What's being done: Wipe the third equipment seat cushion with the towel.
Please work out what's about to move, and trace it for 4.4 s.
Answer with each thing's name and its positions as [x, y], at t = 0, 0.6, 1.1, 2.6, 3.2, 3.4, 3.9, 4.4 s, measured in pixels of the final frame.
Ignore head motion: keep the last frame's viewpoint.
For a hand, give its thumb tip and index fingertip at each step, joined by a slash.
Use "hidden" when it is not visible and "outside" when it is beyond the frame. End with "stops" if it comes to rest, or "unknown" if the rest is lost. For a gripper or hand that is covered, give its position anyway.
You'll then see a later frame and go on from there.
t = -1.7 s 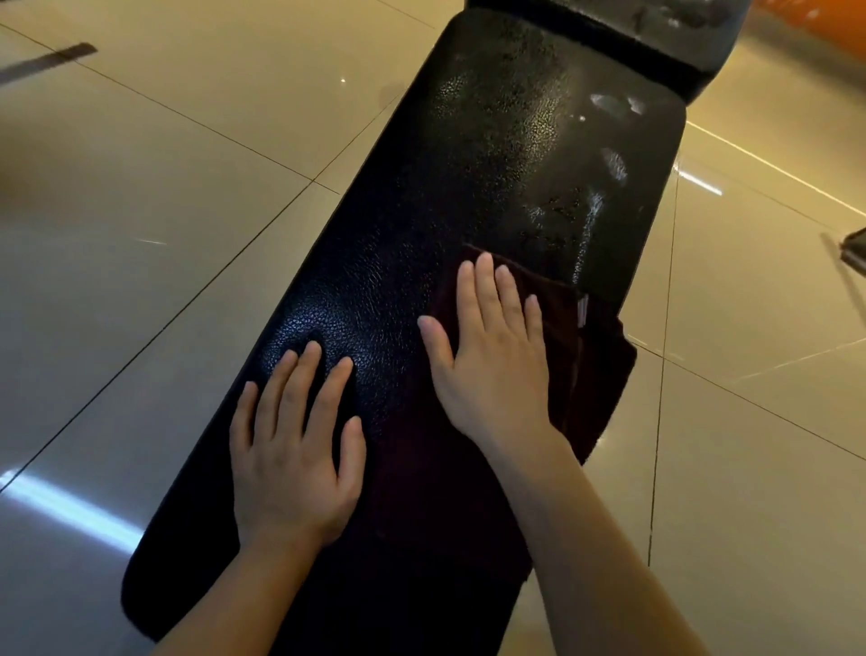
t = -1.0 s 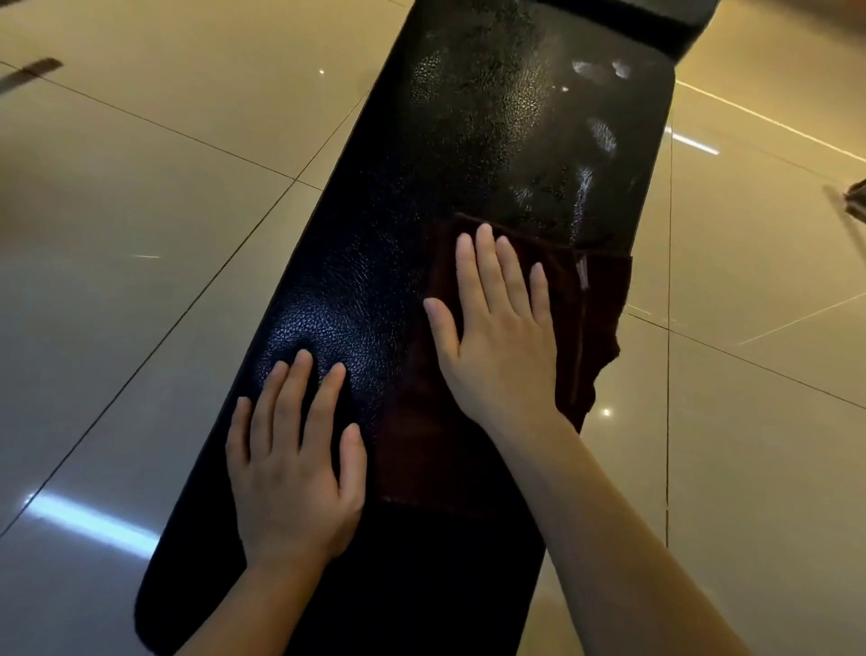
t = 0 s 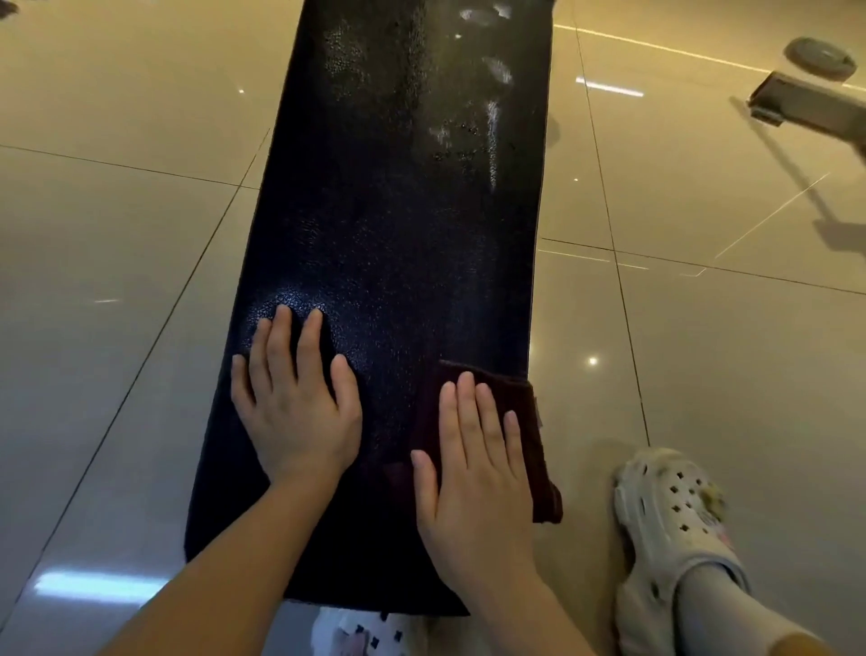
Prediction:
dark red towel: [474, 467] [467, 484] [467, 435] [463, 354] [452, 363] [460, 436] [459, 378] [453, 339]
right hand: [421, 448]/[451, 388] [418, 459]/[450, 376] [418, 407]/[450, 339] [411, 294]/[441, 238] [388, 312]/[414, 257] [388, 417]/[412, 355] [390, 346]/[420, 287] [384, 274]/[413, 219]

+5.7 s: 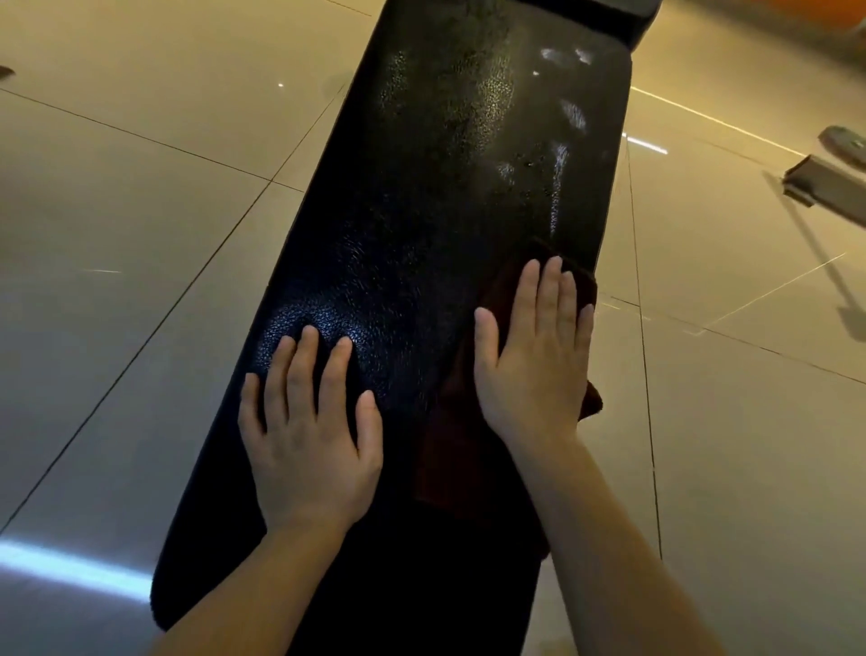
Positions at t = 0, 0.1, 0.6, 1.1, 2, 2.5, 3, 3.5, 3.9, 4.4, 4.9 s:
dark red towel: [507, 399] [504, 430] [458, 617] [463, 558] [463, 533] [488, 553] [444, 529] [446, 556] [450, 554] [456, 544] [453, 538]
left hand: [358, 393]/[331, 338] [359, 392]/[332, 337] [359, 398]/[338, 342] [259, 542]/[257, 473] [248, 543]/[235, 478] [246, 541]/[234, 474] [218, 539]/[200, 473] [229, 536]/[214, 474] [388, 471]/[423, 435] [324, 515]/[330, 496] [305, 496]/[311, 482]
right hand: [482, 311]/[531, 264] [463, 364]/[514, 312] [383, 600]/[423, 513] [376, 510]/[418, 431] [357, 485]/[390, 409] [424, 484]/[454, 408] [298, 561]/[298, 477] [469, 546]/[481, 501] [466, 479]/[461, 464] [457, 386]/[458, 370] [527, 492]/[545, 446]

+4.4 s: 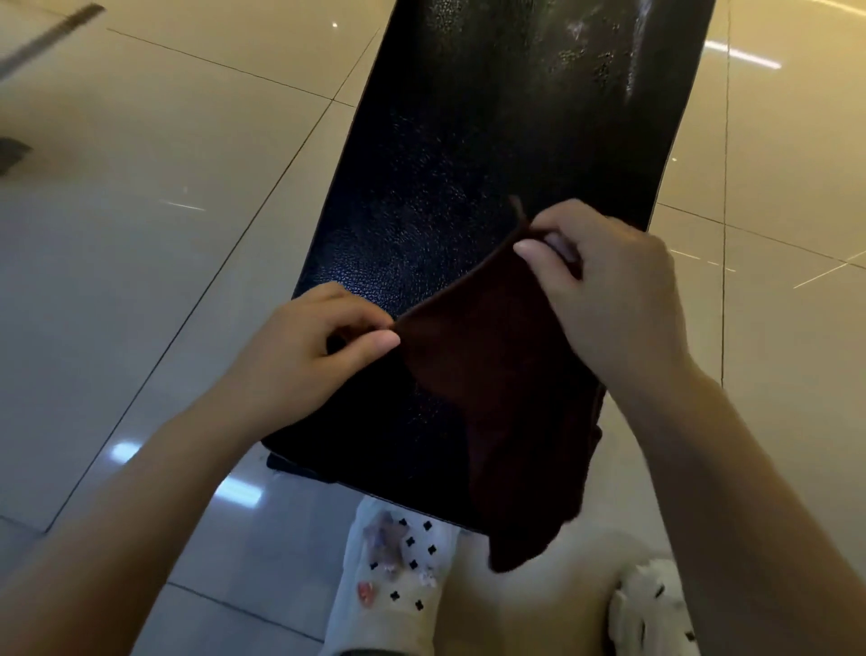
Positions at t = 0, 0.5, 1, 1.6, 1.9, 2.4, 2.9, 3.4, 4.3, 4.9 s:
dark red towel: [514, 379] [510, 380] [516, 384] [511, 379] [501, 391] [482, 410] [486, 397] [429, 337] [550, 358] [544, 220]
left hand: [396, 340]/[400, 332] [379, 329]/[384, 322] [379, 299]/[390, 296] [375, 301]/[384, 292] [387, 319]/[380, 307] [365, 342]/[362, 326] [263, 354]/[256, 328] [215, 359]/[244, 329] [335, 268]/[328, 237] [383, 211]/[358, 174]
right hand: [520, 236]/[521, 227] [585, 351]/[607, 307] [585, 452]/[596, 457] [482, 523]/[504, 505] [515, 568]/[509, 579] [557, 374]/[566, 370] [410, 388]/[451, 317] [319, 303]/[339, 225] [516, 312]/[572, 260] [451, 181]/[489, 105]

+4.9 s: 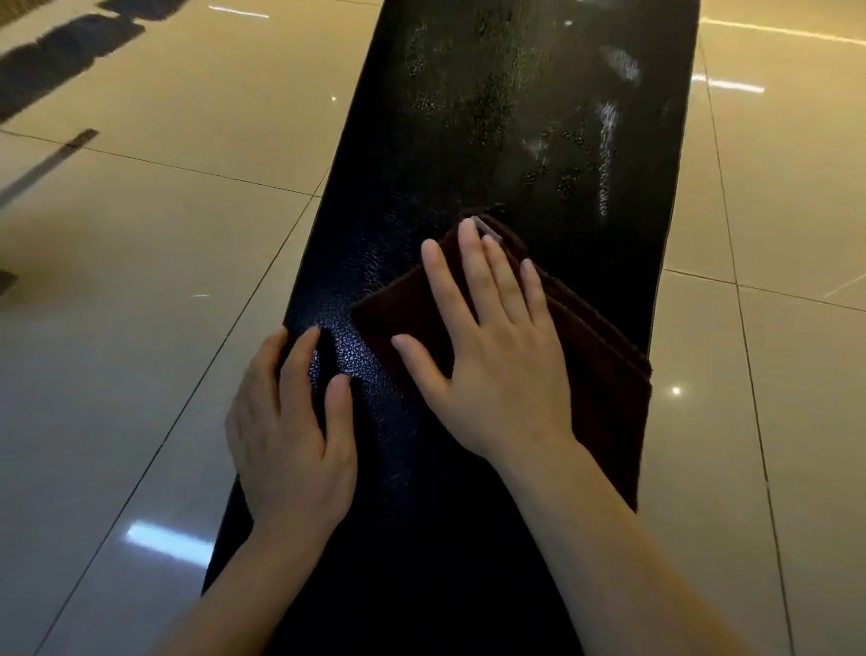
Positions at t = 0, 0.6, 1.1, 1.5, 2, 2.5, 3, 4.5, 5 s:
dark red towel: [521, 365] [532, 489] [530, 545] outside outside [514, 631] [535, 637] [393, 619] [353, 395]
left hand: [330, 375]/[305, 327] [339, 384]/[319, 340] [440, 462]/[424, 431] [444, 557]/[449, 538] [334, 480]/[323, 432] outside/[441, 561] outside/[443, 571] [419, 627]/[400, 554] [358, 393]/[344, 316]
right hand: [408, 329]/[445, 242] [444, 461]/[517, 378] [546, 468]/[534, 404] [608, 526]/[575, 499] [603, 545]/[646, 438] [564, 577]/[542, 510] [515, 559]/[516, 473] [510, 602]/[508, 525] [518, 573]/[506, 488]

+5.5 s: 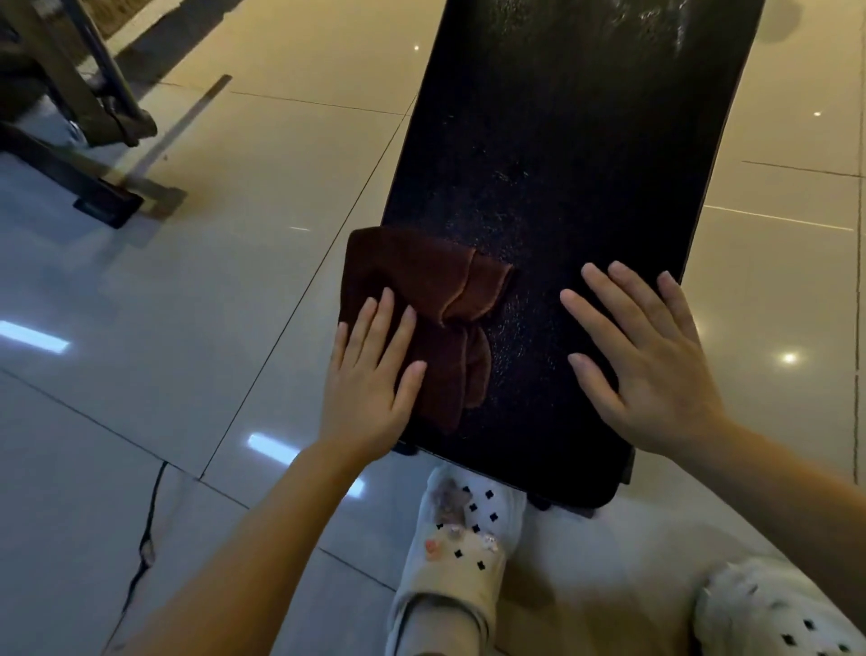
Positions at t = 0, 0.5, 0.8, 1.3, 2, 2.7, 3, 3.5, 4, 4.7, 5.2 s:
dark red towel: [417, 325] [425, 297] [466, 188] [474, 175] [447, 323] [519, 361] [614, 240] [521, 215] [578, 389] [553, 359] [562, 365]
left hand: [416, 357]/[401, 304] [441, 320]/[418, 269] [496, 178]/[471, 115] [494, 178]/[487, 131] [467, 384]/[462, 327] [572, 390]/[573, 321] [665, 272]/[676, 198] [559, 233]/[529, 165] [588, 450]/[590, 378] [601, 460]/[603, 380] [580, 456]/[561, 446]
right hand: [574, 342]/[569, 285] [572, 341]/[570, 285] [575, 342]/[570, 286] [575, 346]/[568, 288] [573, 349]/[567, 291] [663, 299]/[659, 252] [730, 251]/[735, 205] [744, 278]/[743, 230] [614, 408]/[588, 351] [656, 289]/[648, 268] [632, 286]/[640, 273]

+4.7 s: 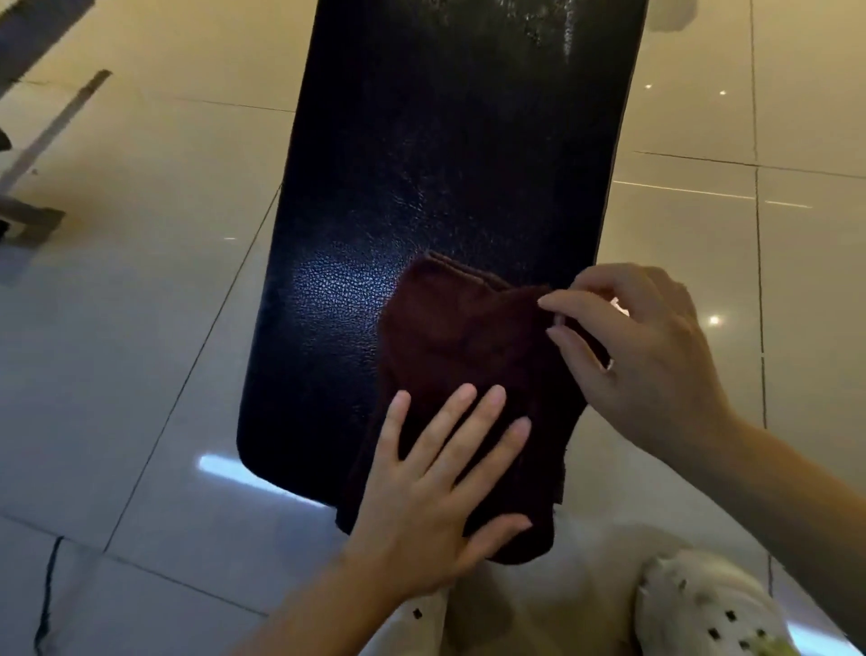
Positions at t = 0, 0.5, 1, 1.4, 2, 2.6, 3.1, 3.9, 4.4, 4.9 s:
dark red towel: [463, 399] [471, 408] [503, 425] [489, 423] [475, 431] [465, 441] [468, 364] [484, 147] [325, 279] [474, 432]
left hand: [521, 503]/[516, 416] [495, 508]/[478, 493] [482, 383]/[467, 352] [452, 279]/[458, 271] unknown
right hand: [560, 317]/[552, 293] [536, 316]/[544, 300] [602, 325]/[610, 292] [583, 355]/[589, 340] unknown

